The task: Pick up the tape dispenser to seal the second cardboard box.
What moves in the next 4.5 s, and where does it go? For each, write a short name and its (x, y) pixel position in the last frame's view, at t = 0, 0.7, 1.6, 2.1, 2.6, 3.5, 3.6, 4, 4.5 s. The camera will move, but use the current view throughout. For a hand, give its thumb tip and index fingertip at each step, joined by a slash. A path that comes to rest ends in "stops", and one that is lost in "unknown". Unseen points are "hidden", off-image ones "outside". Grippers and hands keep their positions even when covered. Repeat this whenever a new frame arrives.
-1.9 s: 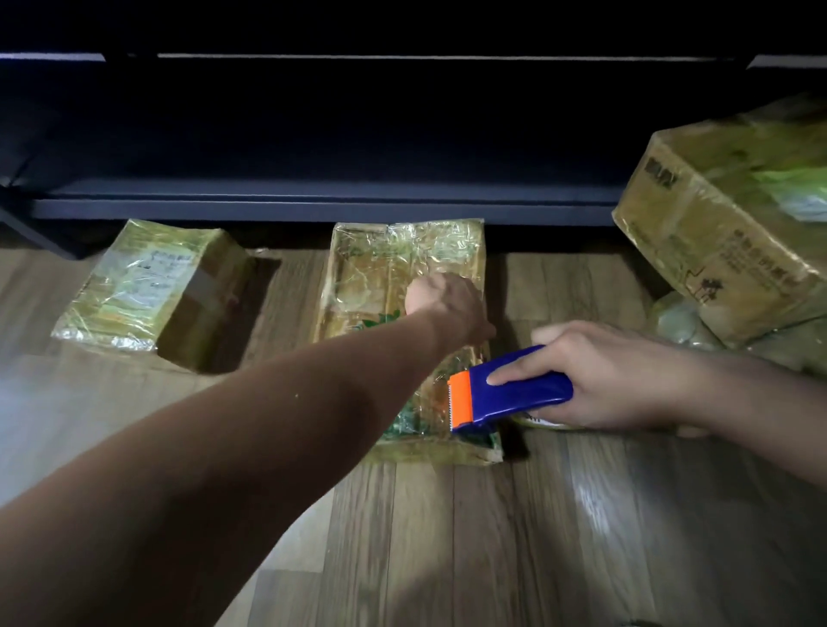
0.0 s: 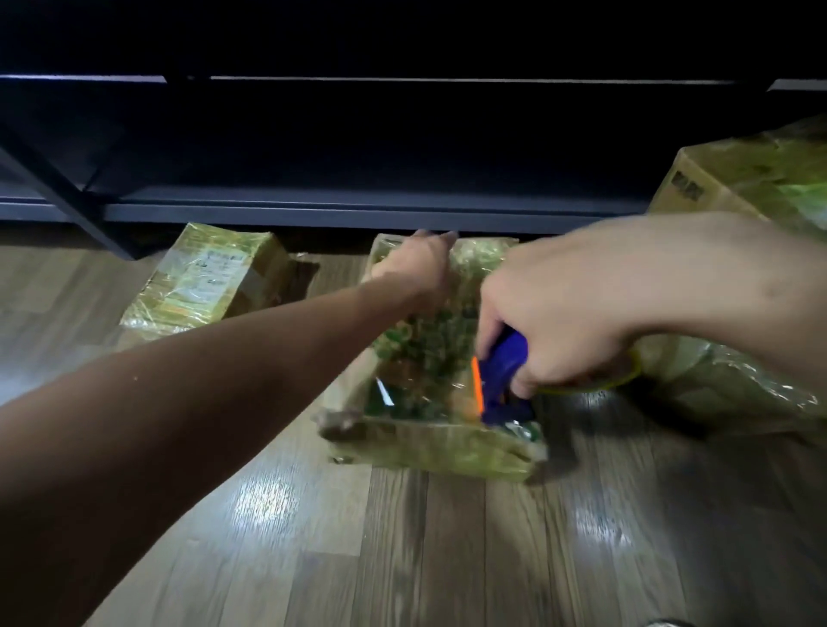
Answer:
blue and orange tape dispenser: (517, 368) (563, 390) (479, 361) (393, 354) (404, 362) (428, 406) (411, 409) (433, 407) (523, 400)
taped cardboard box with green tree print: (433, 359) (452, 360) (363, 331) (337, 330) (361, 333) (428, 349) (421, 352) (415, 351) (409, 350)
left hand: (444, 273)/(446, 248) (377, 313)/(380, 340) (305, 259)/(290, 282) (392, 261)/(372, 187) (394, 271)/(377, 182) (386, 317)/(364, 254) (399, 310)/(363, 265) (379, 311)/(365, 276) (400, 295)/(358, 232)
right hand: (500, 385)/(466, 362) (559, 409)/(510, 371) (490, 373)/(445, 322) (397, 355)/(330, 313) (413, 361)/(337, 327) (438, 415)/(387, 375) (419, 411)/(372, 378) (443, 415)/(400, 380) (527, 423)/(486, 379)

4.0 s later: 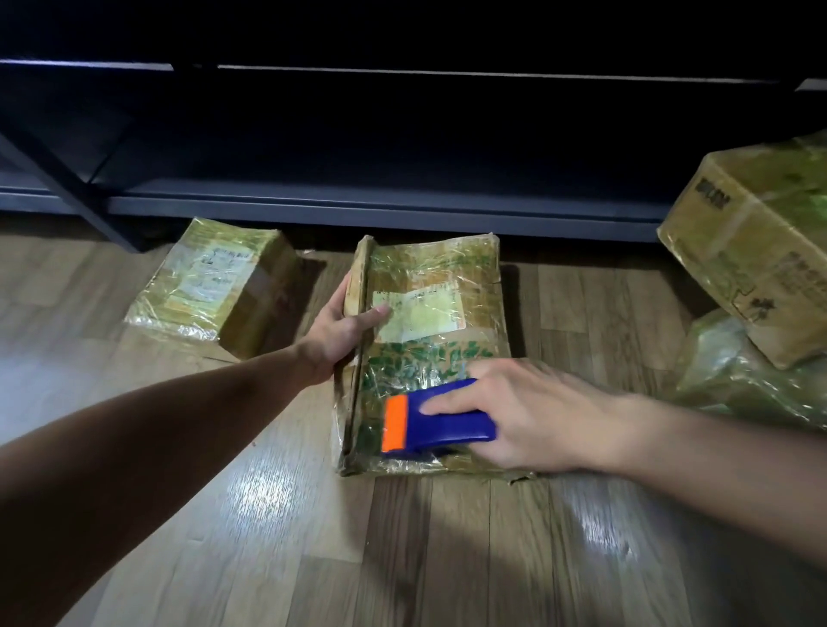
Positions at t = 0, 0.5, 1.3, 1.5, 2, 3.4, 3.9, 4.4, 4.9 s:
blue and orange tape dispenser: (443, 419) (536, 414) (633, 417) (595, 400) (370, 364) (444, 399) (374, 410) (369, 408) (548, 399)
taped cardboard box with green tree print: (424, 356) (419, 355) (414, 349) (398, 342) (310, 329) (398, 327) (414, 344) (419, 346) (423, 345)
left hand: (388, 314)/(374, 277) (410, 298)/(368, 233) (499, 343)/(465, 249) (465, 323)/(433, 223) (381, 255)/(277, 186) (385, 294)/(357, 220) (393, 331)/(382, 324) (431, 332)/(402, 268) (430, 333)/(407, 274)
right hand: (453, 428)/(409, 390) (540, 438)/(498, 390) (643, 446)/(590, 393) (617, 434)/(553, 373) (363, 392)/(310, 331) (452, 453)/(408, 355) (358, 436)/(341, 387) (356, 425)/(339, 379) (556, 422)/(512, 379)

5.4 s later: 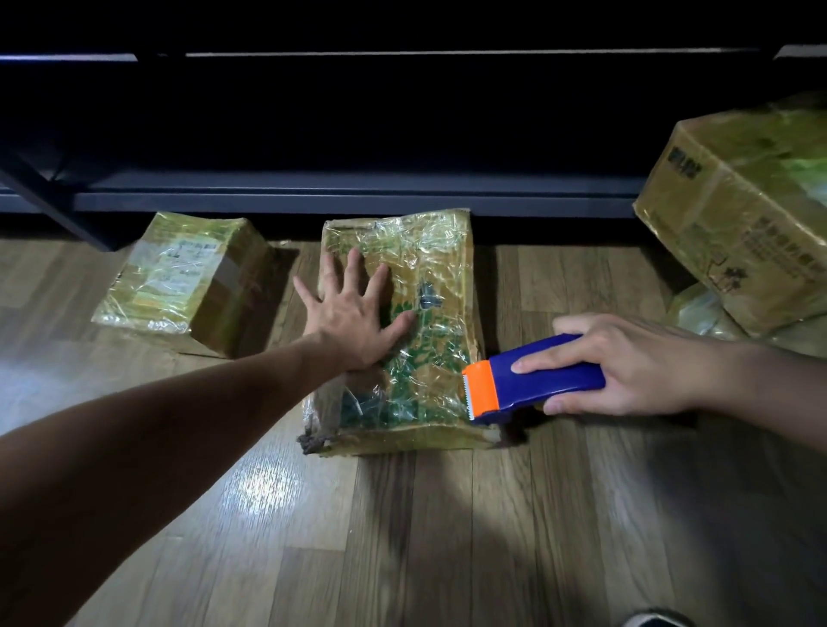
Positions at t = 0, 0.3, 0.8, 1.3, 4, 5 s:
blue and orange tape dispenser: (536, 379) (529, 381) (526, 380) (561, 383) (537, 366) (571, 364)
left hand: (414, 309)/(380, 258) (450, 318)/(429, 275) (450, 371)/(447, 312) (448, 370)/(448, 310) (410, 331)/(389, 271) (346, 330)/(343, 335)
right hand: (548, 405)/(503, 360) (538, 408)/(491, 360) (525, 410)/(484, 360) (575, 418)/(523, 370) (479, 354)/(472, 327) (546, 360)/(562, 361)

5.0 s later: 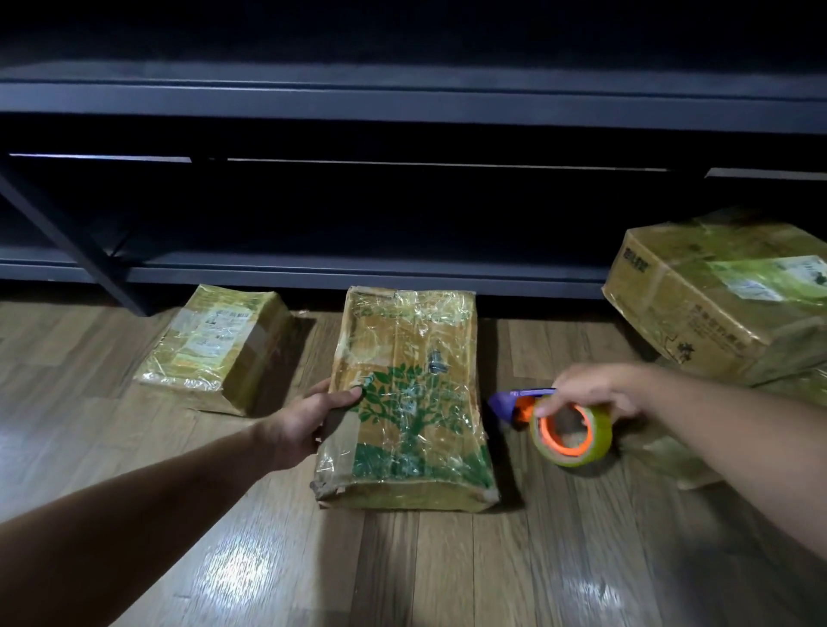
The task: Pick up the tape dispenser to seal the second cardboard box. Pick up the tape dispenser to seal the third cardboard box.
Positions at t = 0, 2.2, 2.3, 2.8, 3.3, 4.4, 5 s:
taped cardboard box with green tree print: (408, 398) (154, 331) stops
brown cardboard box with white label and Chinese print: (724, 300) (724, 300) (724, 300) (730, 303) (643, 279) (413, 410) (415, 407)
left hand: (362, 390)/(355, 395) (325, 305)/(335, 256) (430, 302)/(445, 250) (736, 278)/(655, 272) (626, 244)/(618, 260) (396, 407)/(348, 374) (406, 374)/(389, 332)
right hand: (536, 420)/(551, 421) (458, 313)/(474, 292) (533, 276)/(551, 262) (785, 230)/outside (720, 220)/(746, 235) (424, 404)/(472, 352) (419, 385)/(437, 343)

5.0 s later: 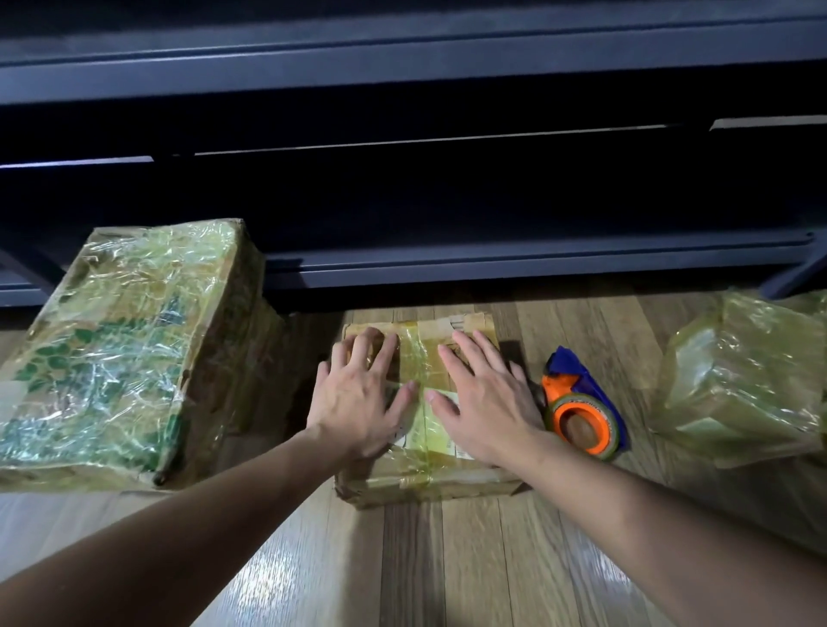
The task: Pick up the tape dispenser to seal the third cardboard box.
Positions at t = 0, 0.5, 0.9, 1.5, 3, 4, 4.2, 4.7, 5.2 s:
brown cardboard box with white label and Chinese print: (424, 407) (427, 403) (422, 403) (426, 404) (402, 361) (396, 419) (392, 384) (388, 395) (378, 399)
left hand: (414, 376)/(389, 330) (374, 352)/(331, 326) (362, 348)/(360, 343) (366, 369)/(363, 396) (337, 339)/(356, 353) (320, 364)/(345, 377) (353, 378)/(347, 335) (340, 375)/(314, 326) (315, 323)/(319, 310)
right hand: (429, 387)/(443, 337) (431, 354)/(459, 311) (439, 343)/(466, 304) (464, 332)/(498, 332) (450, 324)/(451, 332) (455, 360)/(454, 371) (411, 372)/(458, 316) (412, 375)/(481, 323) (441, 327)/(472, 322)

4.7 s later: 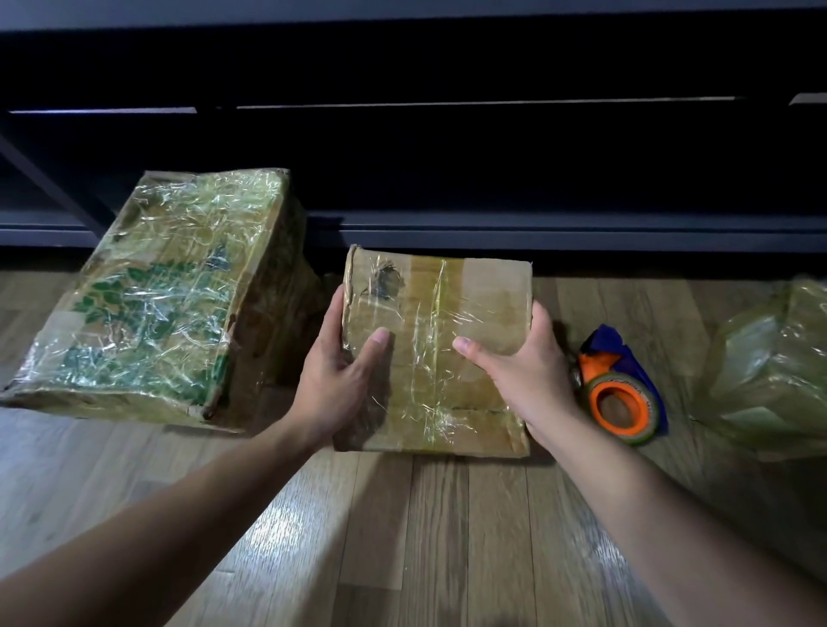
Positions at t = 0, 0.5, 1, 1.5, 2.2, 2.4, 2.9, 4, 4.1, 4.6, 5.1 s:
brown cardboard box with white label and Chinese print: (435, 352) (426, 354) (426, 304) (431, 301) (431, 345) (432, 358) (428, 354) (425, 354) (426, 355) (426, 354) (436, 343)
left hand: (384, 330)/(360, 280) (364, 275)/(367, 263) (331, 247)/(325, 262) (343, 261)/(339, 271) (344, 267)/(367, 301) (350, 291)/(364, 307) (398, 364)/(387, 331) (404, 362)/(372, 314) (403, 362)/(370, 313) (406, 362)/(367, 311) (421, 351)/(370, 313)
right hand: (456, 336)/(528, 292) (489, 291)/(519, 290) (504, 252)/(520, 253) (507, 281)/(525, 253) (495, 273)/(506, 280) (481, 288)/(487, 286) (456, 359)/(450, 331) (412, 302)/(431, 262) (415, 289)/(432, 269) (447, 278)/(471, 252) (623, 386)/(652, 370)

